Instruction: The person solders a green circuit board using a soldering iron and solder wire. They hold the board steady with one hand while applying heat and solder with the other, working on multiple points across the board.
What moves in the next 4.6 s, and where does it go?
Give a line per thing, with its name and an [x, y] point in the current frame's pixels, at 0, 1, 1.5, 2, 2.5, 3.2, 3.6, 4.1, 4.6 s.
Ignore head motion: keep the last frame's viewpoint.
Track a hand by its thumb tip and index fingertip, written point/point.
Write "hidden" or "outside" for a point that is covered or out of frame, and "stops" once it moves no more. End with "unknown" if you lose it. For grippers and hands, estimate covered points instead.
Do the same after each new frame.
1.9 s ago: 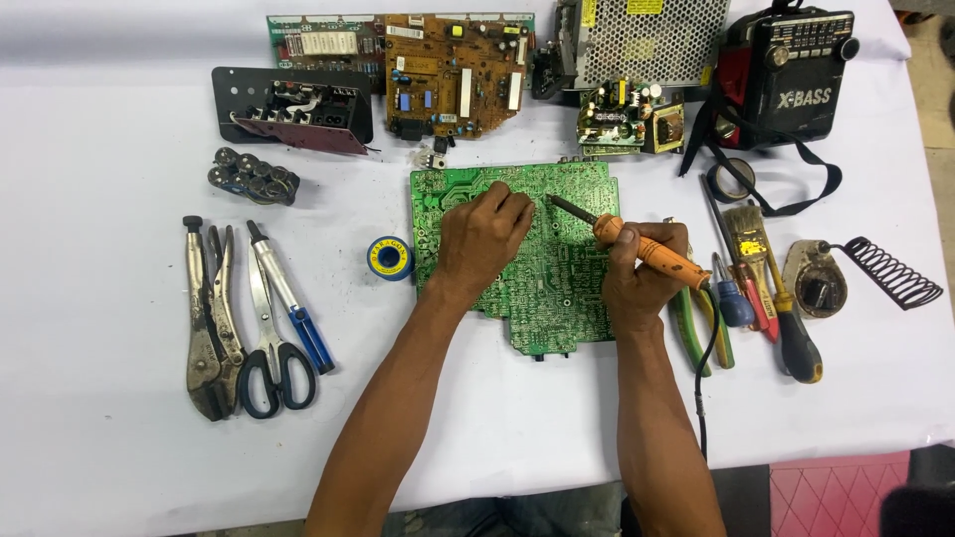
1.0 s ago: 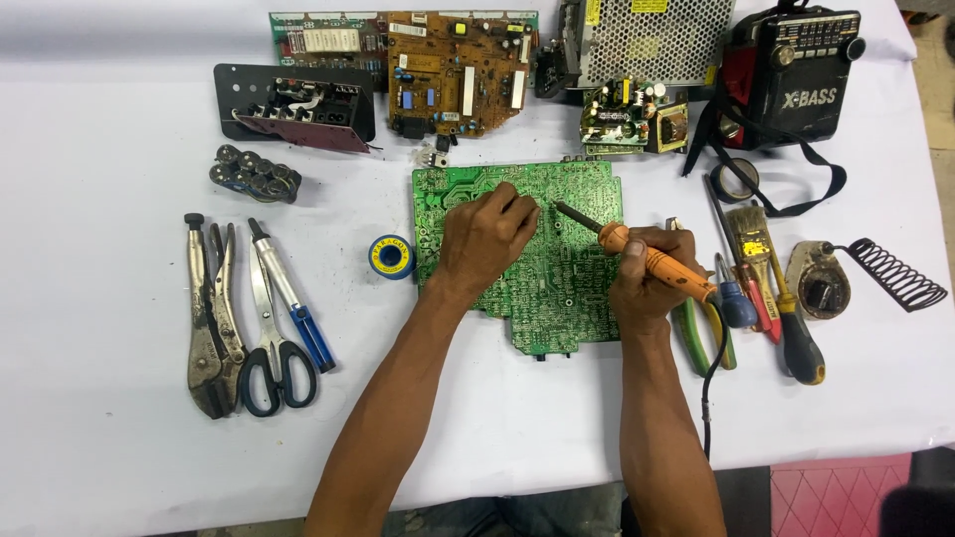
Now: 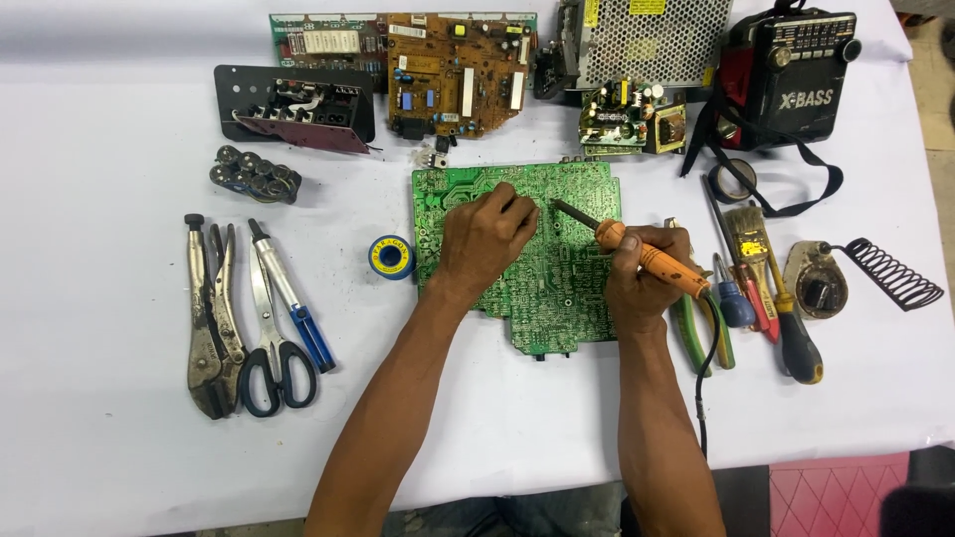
orange soldering iron: [624, 242] [623, 241] [623, 242] [626, 242] [624, 239] [624, 240] [642, 238] [596, 207] [602, 211]
thin piece of solder wire: [540, 209] [540, 208] [540, 208] [541, 208] [539, 208] [539, 208] [541, 209] [550, 222] [553, 231]
left hand: [536, 211]/[527, 212] [536, 210]/[528, 213] [537, 210]/[529, 213] [535, 211]/[529, 213] [536, 210]/[529, 213] [536, 210]/[529, 211] [535, 210]/[529, 211] [539, 216]/[542, 214] [544, 232]/[546, 228]
right hand: [631, 232]/[633, 237] [631, 232]/[633, 235] [629, 230]/[632, 236] [633, 231]/[636, 236] [636, 229]/[638, 236] [636, 229]/[637, 237] [660, 234]/[652, 229] [554, 229]/[567, 209] [568, 225]/[590, 215]

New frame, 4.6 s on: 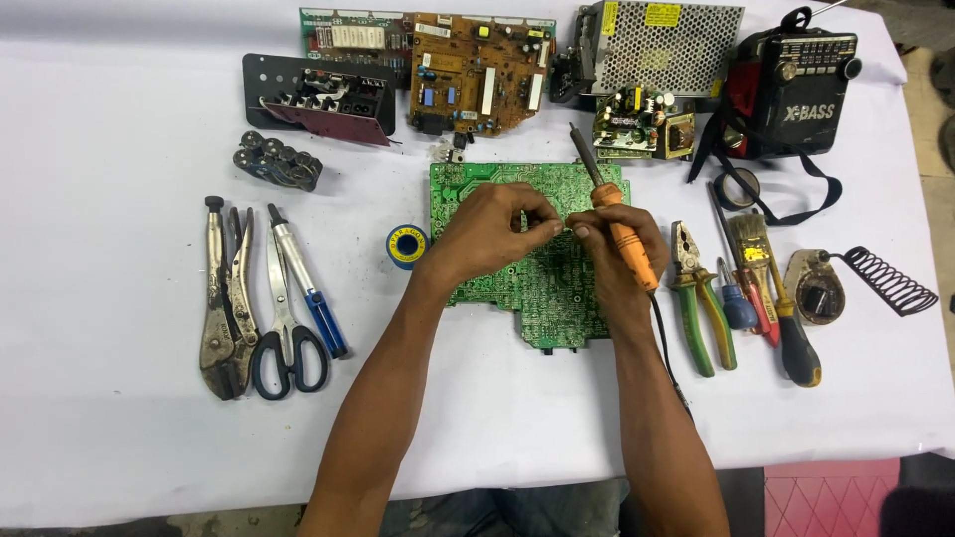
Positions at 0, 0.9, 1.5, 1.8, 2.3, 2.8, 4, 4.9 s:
orange soldering iron: [612, 210] [606, 210] [597, 212] [620, 204] [610, 216] [630, 215] [614, 254] [616, 257]
thin piece of solder wire: [564, 227] [558, 225] [548, 222] [550, 223] [546, 214] [536, 215] stops
left hand: [556, 227]/[558, 224] [551, 225]/[550, 221] [546, 224]/[543, 223] [534, 218]/[533, 216] [538, 212]/[528, 212] [527, 214]/[522, 214] [526, 223]/[522, 223] [526, 223]/[522, 224]
right hand: [578, 223]/[600, 213] [578, 220]/[595, 212] [569, 219]/[579, 213] [592, 216]/[601, 204] [603, 224]/[621, 211] [631, 223]/[634, 207] [623, 256]/[619, 245] [628, 258]/[624, 247]

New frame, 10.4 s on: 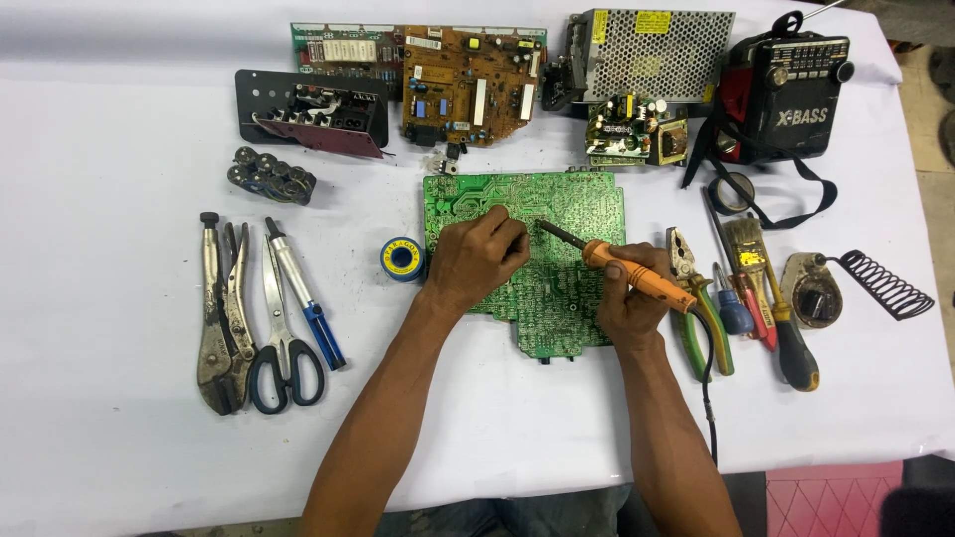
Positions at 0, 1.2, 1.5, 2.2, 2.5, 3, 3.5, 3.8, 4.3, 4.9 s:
left hand: [523, 234]/[518, 235] [518, 227]/[513, 227] [518, 225]/[512, 226] [511, 220]/[508, 221] [512, 220]/[508, 220] [511, 219]/[507, 221] [512, 221]/[508, 221] [511, 223]/[508, 222] [508, 227]/[505, 224] [503, 229]/[501, 226]
right hand: [618, 258]/[615, 250] [611, 253]/[611, 250] [612, 252]/[612, 251] [595, 265]/[597, 251] [601, 262]/[603, 249] [605, 260]/[605, 249] [604, 257]/[607, 248] [605, 258]/[608, 248] [601, 258]/[603, 249] [595, 260]/[597, 250]

